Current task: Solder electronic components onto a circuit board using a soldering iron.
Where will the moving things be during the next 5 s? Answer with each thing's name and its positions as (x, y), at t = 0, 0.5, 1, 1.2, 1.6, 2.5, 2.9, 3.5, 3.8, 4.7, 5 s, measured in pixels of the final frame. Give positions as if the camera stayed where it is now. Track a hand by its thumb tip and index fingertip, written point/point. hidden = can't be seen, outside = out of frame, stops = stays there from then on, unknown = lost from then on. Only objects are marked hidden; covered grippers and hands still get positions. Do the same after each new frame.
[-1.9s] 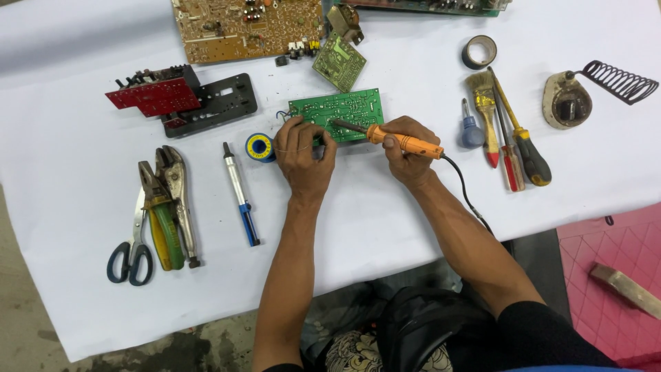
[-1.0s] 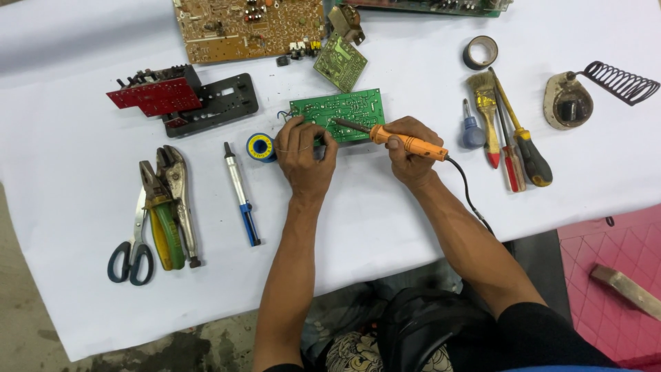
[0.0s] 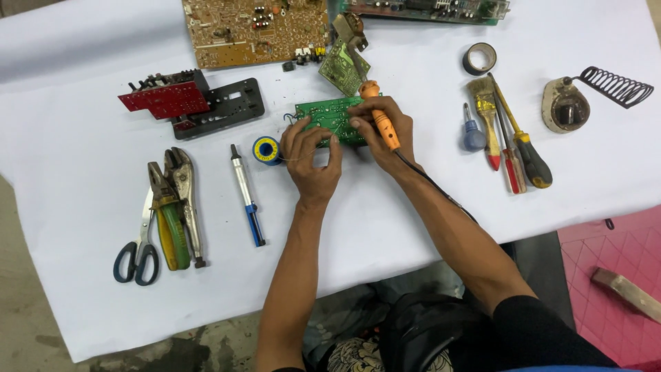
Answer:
orange soldering iron: (376, 109) (365, 107) (364, 108) (364, 110) (363, 111) (402, 126) (405, 132) (405, 135) stops
right hand: (351, 118)/(360, 108) (341, 119)/(348, 109) (345, 118)/(351, 107) (344, 120)/(350, 109) (346, 120)/(350, 110) (394, 132)/(389, 113) (404, 137)/(392, 122) (402, 139)/(390, 125) stops

